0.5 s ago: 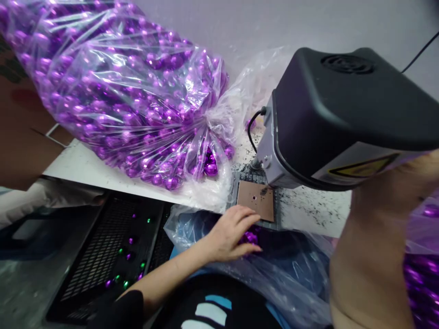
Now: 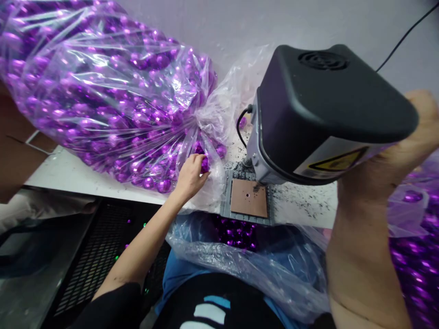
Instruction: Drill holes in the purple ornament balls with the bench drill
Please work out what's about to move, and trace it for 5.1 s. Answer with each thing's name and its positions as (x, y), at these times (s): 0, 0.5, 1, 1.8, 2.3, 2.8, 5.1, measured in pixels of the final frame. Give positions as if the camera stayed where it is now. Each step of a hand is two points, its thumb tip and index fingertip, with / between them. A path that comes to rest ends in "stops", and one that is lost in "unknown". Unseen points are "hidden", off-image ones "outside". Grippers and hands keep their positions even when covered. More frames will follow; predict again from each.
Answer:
red drill feed handle: hidden hidden (391, 121) (405, 144) (357, 221) (337, 217) (391, 121)
purple ornament ball: (204, 164) (238, 194) (247, 190) (253, 192) (253, 192) (253, 191) hidden
left hand: (208, 171)/(207, 158) (242, 195)/(240, 185) (250, 194)/(247, 182) (257, 199)/(254, 183) (257, 200)/(256, 188) (256, 201)/(254, 186) (209, 176)/(211, 175)
right hand: (403, 91)/(369, 129) (387, 90)/(367, 122) (390, 90)/(364, 122) (395, 118)/(365, 133) (331, 199)/(329, 200) (332, 202)/(320, 201) unknown

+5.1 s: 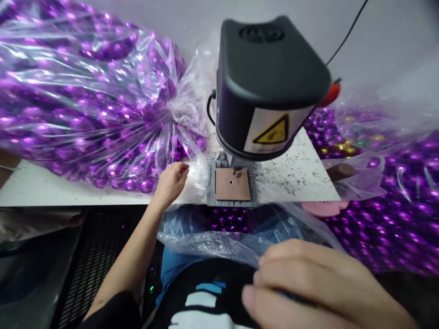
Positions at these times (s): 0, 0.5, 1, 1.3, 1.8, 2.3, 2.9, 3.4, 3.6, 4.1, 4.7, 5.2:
red drill feed handle: (331, 94) (331, 94) (334, 92) (336, 91) (339, 90) (344, 105) (351, 127) (316, 187) (310, 189) (303, 193) (332, 171) hidden
purple ornament ball: hidden (187, 157) (206, 185) (218, 182) (231, 176) (234, 178) (234, 178) (234, 179) (235, 179) (235, 179) (233, 178) (226, 222)
left hand: (190, 168)/(192, 167) (193, 162)/(191, 147) (206, 184)/(211, 176) (223, 185)/(218, 173) (234, 184)/(232, 169) (241, 182)/(236, 171) (240, 182)/(236, 173) (241, 183)/(238, 174) (241, 183)/(238, 173) (241, 182)/(238, 173) (241, 182)/(235, 171) (232, 237)/(232, 212)

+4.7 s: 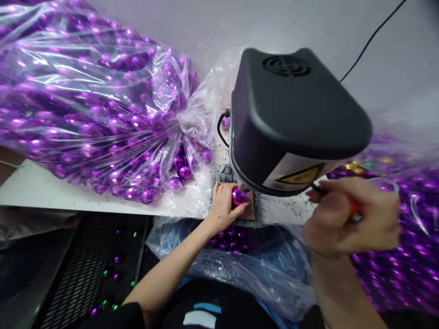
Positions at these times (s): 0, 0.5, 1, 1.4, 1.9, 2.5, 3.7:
red drill feed handle: (353, 208) hidden hidden hidden hidden (365, 122) (369, 142)
purple ornament ball: (239, 196) (228, 243) hidden hidden hidden hidden hidden
purple ornament ball: hidden hidden hidden (182, 174) (222, 205) (234, 193) (240, 195)
left hand: (246, 201)/(241, 189) (234, 262)/(235, 232) (191, 170)/(184, 169) (188, 178)/(188, 166) (222, 201)/(224, 193) (241, 200)/(236, 183) (245, 203)/(241, 188)
right hand: (314, 188)/(310, 178) (335, 117)/(330, 127) (328, 110)/(326, 123) (333, 112)/(326, 124) (337, 105)/(332, 126) (334, 104)/(331, 126) (350, 121)/(333, 135)

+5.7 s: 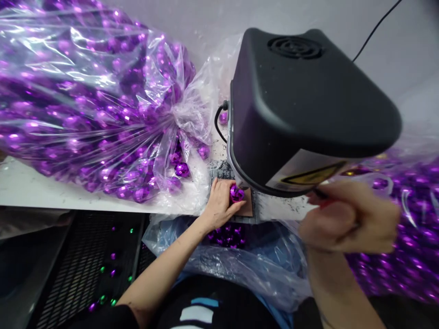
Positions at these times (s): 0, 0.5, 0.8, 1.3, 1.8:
red drill feed handle: (329, 204) hidden hidden hidden (370, 120)
purple ornament ball: (237, 193) (233, 244) hidden hidden hidden
purple ornament ball: (181, 170) (181, 170) (181, 170) (183, 169) (229, 194)
left hand: (243, 200)/(240, 189) (239, 255)/(241, 228) (210, 212)/(210, 198) (194, 181)/(187, 162) (237, 200)/(231, 183)
right hand: (342, 183)/(319, 174) (352, 96)/(333, 120) unknown

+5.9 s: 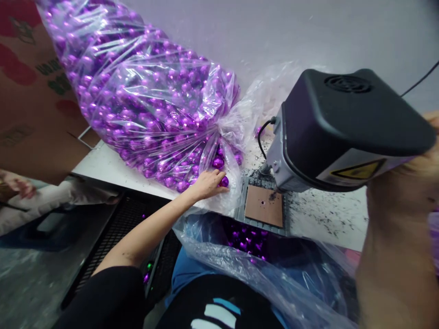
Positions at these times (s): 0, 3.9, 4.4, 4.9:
purple ornament ball: (223, 181) (268, 198) (253, 242) hidden
left hand: (224, 188)/(225, 175) (276, 205)/(270, 191) (260, 258)/(261, 225) (218, 166)/(224, 156)
right hand: (393, 116)/(385, 137) (411, 141)/(386, 151) unknown

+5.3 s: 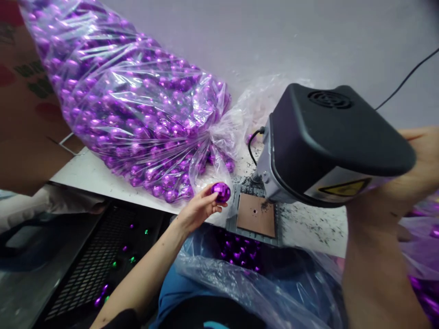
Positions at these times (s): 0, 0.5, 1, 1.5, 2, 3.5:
purple ornament ball: (220, 193) (250, 210) (260, 208) (260, 209) (238, 195) (260, 209)
left hand: (220, 194)/(223, 185) (260, 219)/(253, 202) (267, 214)/(262, 200) (268, 215)/(262, 205) (246, 197)/(242, 189) (267, 216)/(265, 204)
right hand: (372, 134)/(366, 146) (387, 129)/(370, 146) (391, 132)/(372, 147) (403, 129)/(374, 149) (401, 131)/(369, 147) (387, 132)/(370, 144)

